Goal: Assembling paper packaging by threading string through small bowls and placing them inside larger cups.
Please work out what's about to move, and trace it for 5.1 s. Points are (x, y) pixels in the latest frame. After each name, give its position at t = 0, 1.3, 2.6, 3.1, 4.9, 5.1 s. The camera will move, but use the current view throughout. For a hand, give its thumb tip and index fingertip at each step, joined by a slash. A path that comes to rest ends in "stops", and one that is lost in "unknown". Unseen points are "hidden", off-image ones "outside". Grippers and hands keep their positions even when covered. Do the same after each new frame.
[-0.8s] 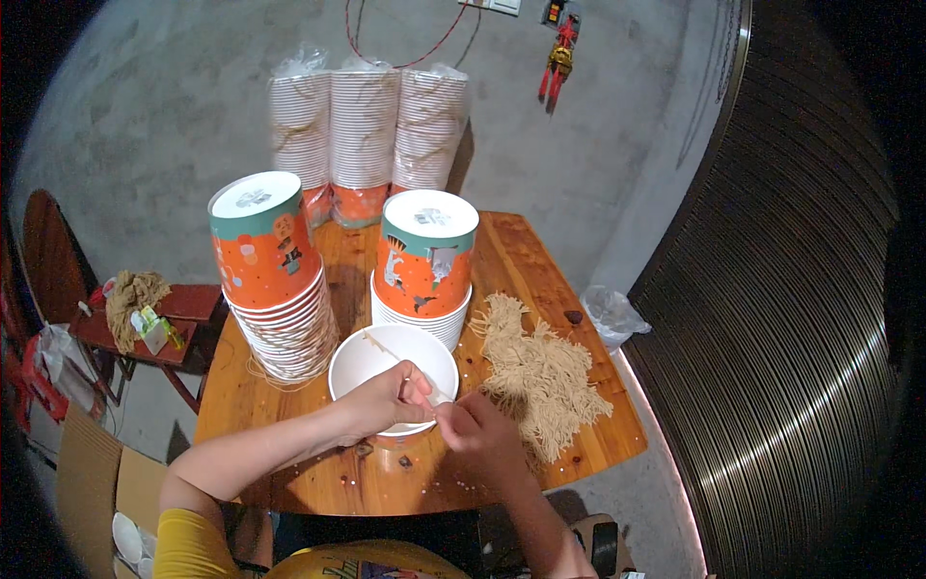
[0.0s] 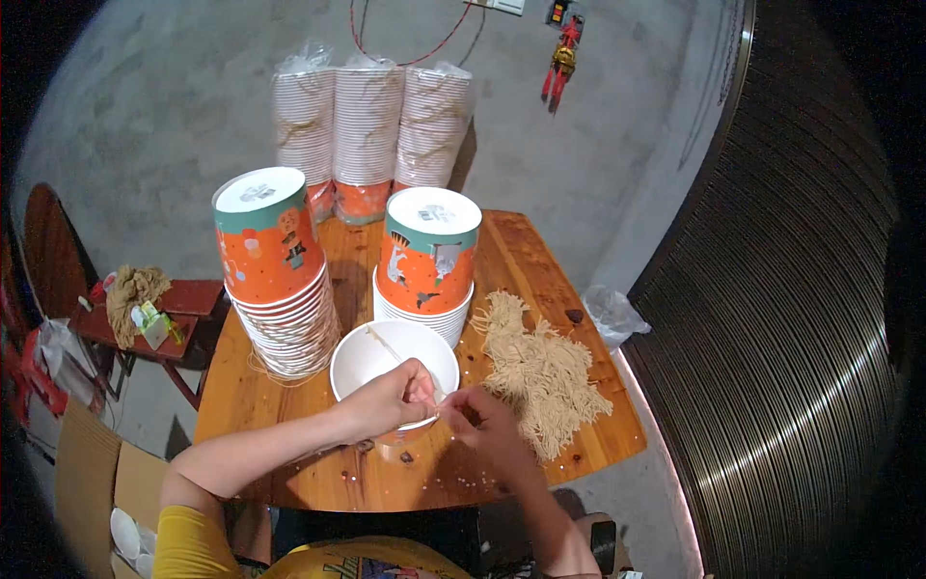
piece of beige string: (401, 359) (412, 369) (418, 369) (418, 369) (443, 375) (413, 378)
left hand: (434, 411)/(429, 393) (428, 419)/(424, 409) (434, 422)/(427, 416) (432, 422)/(421, 409) (401, 446)/(400, 431) (389, 433)/(385, 428)
right hand: (447, 412)/(446, 407) (448, 413)/(448, 413) (454, 417)/(449, 418) (443, 430)/(445, 419) (456, 407)/(455, 397) (419, 404)/(416, 396)

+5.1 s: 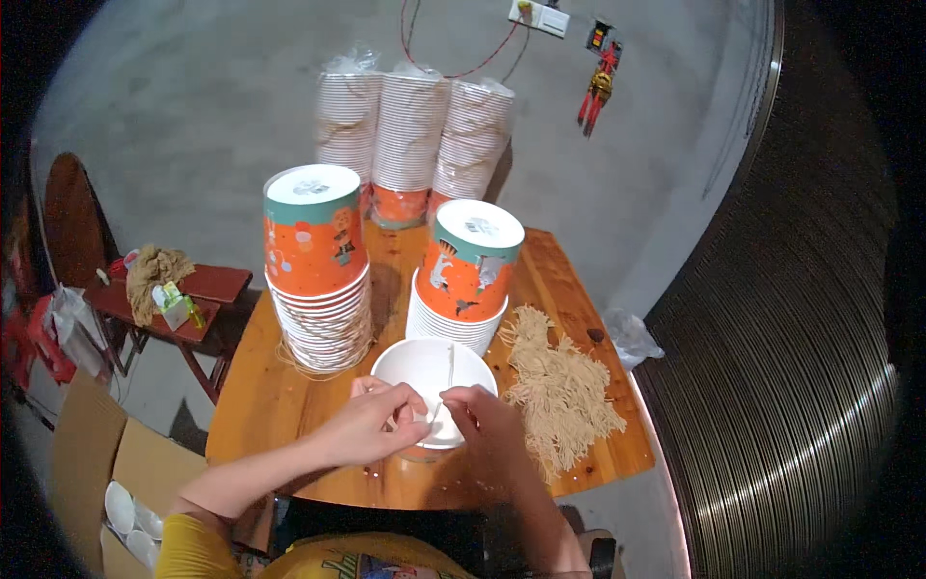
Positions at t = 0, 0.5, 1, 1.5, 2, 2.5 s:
orange and teal paper bucket with white inside: (433, 386) (428, 383) (429, 382) (419, 384) (299, 339) (309, 189)
left hand: (421, 431)/(417, 426) (414, 425)/(410, 424) (425, 412)/(422, 414) (411, 438)/(413, 433) (305, 223)/(328, 205) (284, 182)/(269, 128)
right hand: (451, 406)/(450, 398) (438, 409)/(436, 399) (443, 398)/(441, 390) (470, 372)/(470, 366) (403, 336)/(404, 344) (361, 240)/(364, 249)

